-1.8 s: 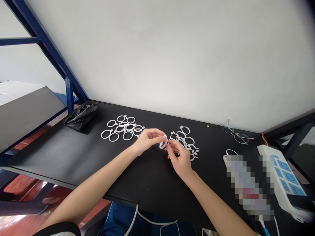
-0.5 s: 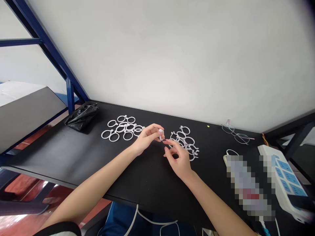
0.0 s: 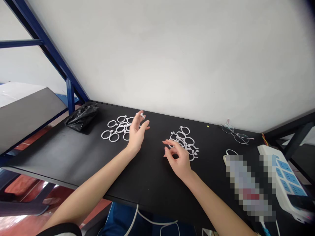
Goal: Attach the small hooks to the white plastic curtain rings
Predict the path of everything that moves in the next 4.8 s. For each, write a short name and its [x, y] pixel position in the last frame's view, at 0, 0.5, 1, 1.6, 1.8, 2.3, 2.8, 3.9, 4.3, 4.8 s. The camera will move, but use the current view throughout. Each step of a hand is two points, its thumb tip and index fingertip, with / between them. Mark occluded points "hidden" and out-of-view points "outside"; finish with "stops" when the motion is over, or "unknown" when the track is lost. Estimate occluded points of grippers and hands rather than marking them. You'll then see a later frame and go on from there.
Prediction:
white plastic curtain ring: [142, 116] [123, 121] stops
left hand: [148, 121]/[144, 112] [131, 119]/[125, 115] [131, 120]/[124, 116] [133, 119]/[126, 114] [133, 119]/[127, 114] [143, 121]/[142, 120] [147, 123]/[147, 122] [155, 129]/[157, 130] [165, 140]/[167, 136] [165, 143]/[168, 139]
right hand: [167, 148]/[165, 142] [167, 148]/[165, 142] [167, 148]/[165, 143] [166, 148]/[164, 144] [166, 147]/[164, 143] [167, 148]/[165, 147] [167, 148]/[166, 147] [166, 151]/[165, 153] [167, 149]/[164, 153] [171, 150]/[163, 150]

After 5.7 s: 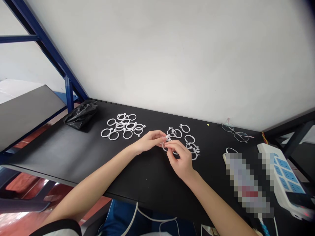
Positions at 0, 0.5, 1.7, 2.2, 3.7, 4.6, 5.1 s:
white plastic curtain ring: [167, 146] [165, 144] [169, 147] [173, 148] [174, 150] [168, 147] [165, 147]
white plastic curtain ring: [168, 138] [163, 134] [163, 139] [167, 139] [170, 141] [163, 136] [164, 134]
left hand: [167, 138]/[167, 139] [164, 133]/[165, 137] [161, 127]/[154, 140] [162, 129]/[165, 139] [161, 128]/[164, 134] [167, 138]/[166, 142] [167, 135]/[168, 141]
right hand: [171, 148]/[164, 148] [170, 148]/[164, 148] [164, 148]/[164, 147] [168, 147]/[168, 150] stops

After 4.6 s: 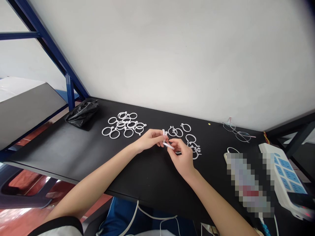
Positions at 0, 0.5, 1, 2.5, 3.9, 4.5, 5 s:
white plastic curtain ring: [169, 146] [166, 146] [165, 149] [176, 142] [167, 141] [166, 143] [168, 142]
white plastic curtain ring: [164, 135] [165, 133] [171, 138] [169, 139] stops
left hand: [168, 137]/[167, 141] [168, 134]/[169, 140] [170, 142]/[174, 139] [170, 141]/[170, 142] [167, 134]/[167, 135] [169, 141]/[167, 140] [169, 141]/[169, 140]
right hand: [170, 145]/[168, 143] [171, 146]/[170, 145] [170, 147]/[168, 145] [176, 139]/[178, 138] [167, 144]/[168, 140] [161, 148]/[162, 142] [164, 146]/[165, 140]

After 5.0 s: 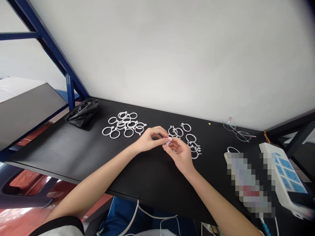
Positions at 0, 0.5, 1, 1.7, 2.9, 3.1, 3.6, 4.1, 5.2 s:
white plastic curtain ring: [168, 142] [166, 145] [168, 150] stops
left hand: [169, 140]/[169, 140] [169, 140]/[169, 141] [170, 142]/[169, 144] [172, 142]/[170, 146] [172, 139]/[166, 150] [172, 139]/[167, 151] [173, 141]/[167, 152] [173, 140]/[169, 152] [172, 139]/[166, 149]
right hand: [164, 146]/[166, 140] [168, 144]/[166, 141] [171, 143]/[170, 148] [173, 142]/[172, 148] [171, 141]/[172, 151] stops

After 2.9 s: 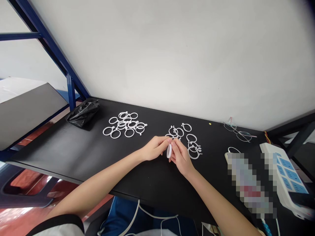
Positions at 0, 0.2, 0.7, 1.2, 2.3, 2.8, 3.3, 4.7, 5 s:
white plastic curtain ring: [169, 151] [170, 152] [170, 153] [170, 153] [170, 151] [169, 146] [170, 145] [170, 140] [169, 139]
left hand: [172, 139]/[167, 150] [172, 139]/[167, 151] [174, 141]/[168, 152] [174, 140]/[170, 152] [173, 139]/[167, 149] [170, 133]/[164, 143] [171, 136]/[168, 142] [170, 137]/[169, 140] [169, 136]/[168, 138]
right hand: [172, 141]/[173, 151] [172, 142]/[174, 152] [172, 143]/[174, 153] [171, 143]/[174, 153] [173, 141]/[174, 152] [170, 143]/[169, 149] [170, 143]/[169, 147] [172, 144]/[172, 142] [168, 144]/[168, 146]

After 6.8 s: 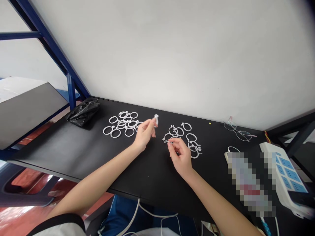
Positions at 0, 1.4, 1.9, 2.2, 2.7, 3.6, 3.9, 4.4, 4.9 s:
white plastic curtain ring: [156, 121] [167, 140] [168, 138] [169, 138] [166, 138] [171, 136] [172, 136] [170, 138] [170, 136]
left hand: [155, 119]/[156, 127] [170, 131]/[169, 142] [171, 136]/[172, 140] [171, 146]/[175, 133] [173, 145]/[168, 140] [172, 136]/[168, 141] [172, 137]/[170, 141] [175, 144]/[171, 147] [173, 140]/[170, 144]
right hand: [169, 144]/[168, 143] [171, 143]/[170, 145] [172, 142]/[170, 144] [172, 141]/[171, 144] [172, 141]/[170, 144] [176, 138]/[174, 142] [177, 137]/[175, 141] [176, 138]/[174, 140] [175, 138]/[174, 139]

